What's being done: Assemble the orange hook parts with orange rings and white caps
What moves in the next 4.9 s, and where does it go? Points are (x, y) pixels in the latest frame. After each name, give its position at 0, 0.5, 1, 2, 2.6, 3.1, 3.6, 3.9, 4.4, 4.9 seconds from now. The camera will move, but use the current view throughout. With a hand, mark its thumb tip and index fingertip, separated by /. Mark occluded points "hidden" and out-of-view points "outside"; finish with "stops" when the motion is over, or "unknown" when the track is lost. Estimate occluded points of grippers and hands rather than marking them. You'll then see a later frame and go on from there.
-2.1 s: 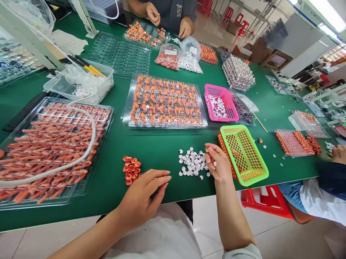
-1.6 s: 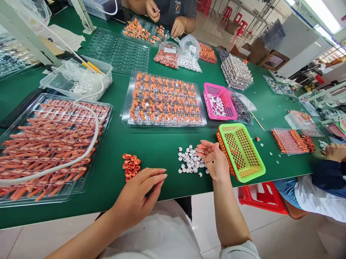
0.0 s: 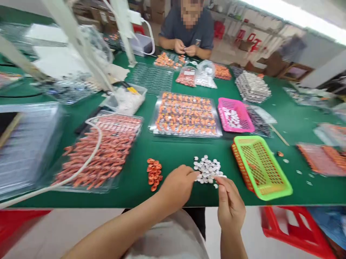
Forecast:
nested green and orange baskets: (261, 166) (261, 166) (261, 166) (160, 145) (150, 140) (204, 136) (278, 170) (264, 173) (267, 176) (267, 176)
pile of orange rings: (154, 173) (154, 173) (154, 173) (154, 173) (161, 173) (165, 173) (167, 173) (164, 169) (166, 168) (159, 166)
left hand: (193, 179)/(200, 178) (171, 190)/(175, 177) (179, 193)/(184, 184) (171, 181)/(155, 154) (168, 178)/(158, 158) (168, 181)/(158, 152) (168, 177)/(168, 159) (175, 178)/(182, 175) (176, 173)/(179, 175) (180, 178)/(182, 180)
right hand: (225, 189)/(219, 180) (252, 191)/(255, 166) (281, 175)/(281, 181) (191, 168)/(188, 159) (191, 173)/(190, 163) (234, 169)/(232, 158) (294, 184)/(292, 182) (280, 186)/(280, 184) (203, 198)/(195, 191) (185, 185)/(180, 187)

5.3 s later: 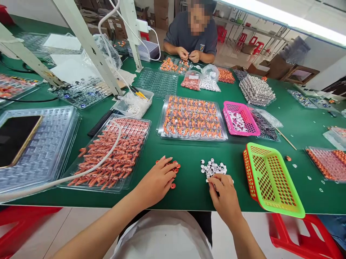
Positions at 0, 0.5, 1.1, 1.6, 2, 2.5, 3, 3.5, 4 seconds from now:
pile of orange rings: (171, 173) (169, 168) (164, 170) stops
left hand: (172, 178)/(175, 180) (178, 187)/(181, 178) (169, 180)/(175, 173) (168, 180)/(171, 170) (168, 181)/(170, 169) (167, 179)/(170, 171) (165, 177)/(171, 172) (164, 177)/(168, 171) (163, 176)/(167, 171)
right hand: (212, 182)/(208, 180) (203, 153)/(196, 148) (192, 134)/(194, 126) (160, 132)/(162, 118) (165, 126)/(167, 120) (169, 124)/(172, 121) (167, 122)/(169, 122) (168, 119)/(171, 121) (172, 117)/(177, 121)

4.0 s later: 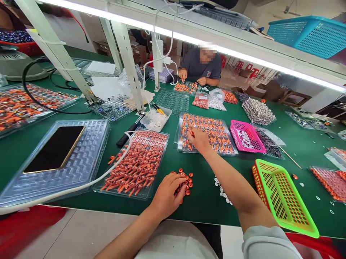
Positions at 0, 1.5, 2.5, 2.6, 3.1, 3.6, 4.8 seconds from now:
handful of orange hook parts: (191, 134) (204, 191) stops
orange hook part with wired end: hidden hidden hidden hidden hidden (194, 142) (194, 189)
left hand: (184, 185)/(188, 181) (183, 151)/(181, 140) (198, 193)/(201, 193) (198, 193)/(202, 192) (189, 189)/(197, 181) (187, 189)/(192, 180) (194, 183)/(194, 188)
right hand: (189, 132)/(192, 136) (219, 206)/(216, 197) (217, 197)/(213, 192) (215, 197)/(211, 191) (202, 148)/(200, 149) (196, 142)/(196, 145) (199, 193)/(197, 191)

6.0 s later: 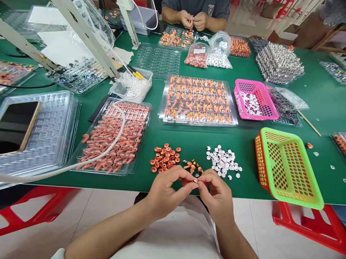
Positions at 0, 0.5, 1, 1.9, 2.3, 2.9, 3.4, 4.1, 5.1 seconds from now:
orange hook part with wired end: (196, 181) (198, 179) (195, 176) (194, 179) (197, 181) (196, 180) (193, 190) (187, 197) (187, 197)
left hand: (194, 183)/(194, 185) (189, 177)/(191, 176) (193, 180)/(190, 178) (187, 179)/(192, 176) (188, 180)/(196, 179) (188, 179)/(192, 181) (192, 190)/(191, 190) (188, 192)/(183, 197) (191, 193)/(185, 195)
right hand: (199, 182)/(197, 187) (202, 178)/(200, 184) (199, 179)/(197, 178) (191, 183)/(190, 172) (195, 182)/(195, 182) (198, 181)/(196, 181) (194, 191)/(193, 192) (190, 198)/(188, 198) (189, 196)/(188, 197)

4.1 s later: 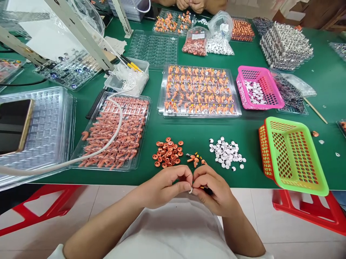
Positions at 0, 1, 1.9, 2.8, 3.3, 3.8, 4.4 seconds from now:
clear tray of orange hook parts: (200, 91) (200, 91) (200, 91) (201, 92) (203, 95) (204, 105) (202, 102)
orange hook part with wired end: (192, 190) (192, 190) (190, 187) hidden hidden hidden (199, 182)
left hand: (193, 184)/(188, 190) (196, 186)/(190, 188) (189, 180)/(187, 186) (170, 96)/(157, 96) (172, 96)/(166, 103) (167, 116)/(162, 110) (195, 185)/(197, 182)
right hand: (195, 191)/(194, 191) (195, 189)/(193, 190) (195, 185)/(191, 187) (250, 104)/(244, 112) (246, 108)/(243, 116) (250, 127)/(247, 131) (204, 184)/(201, 186)

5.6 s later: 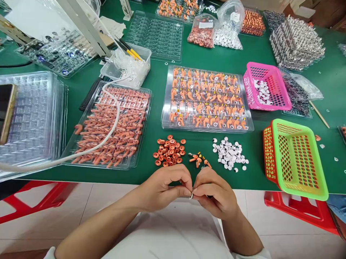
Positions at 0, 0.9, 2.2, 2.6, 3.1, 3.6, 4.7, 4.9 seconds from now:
orange hook part with wired end: (192, 195) (192, 199) (192, 198) (192, 190) (205, 178) (215, 185) (219, 194) (220, 194)
left hand: (194, 190)/(190, 197) (189, 191)/(191, 202) (189, 190)/(190, 198) (187, 183)/(189, 190) (176, 159)/(177, 165) (186, 116)/(189, 120) (215, 152)/(211, 154) (216, 153)/(212, 153)
right hand: (197, 196)/(193, 196) (198, 199)/(195, 202) (196, 196)/(195, 201) (196, 191)/(195, 190) (208, 181)/(207, 181) (218, 186)/(215, 188) (222, 195)/(221, 197) (223, 194)/(221, 196)

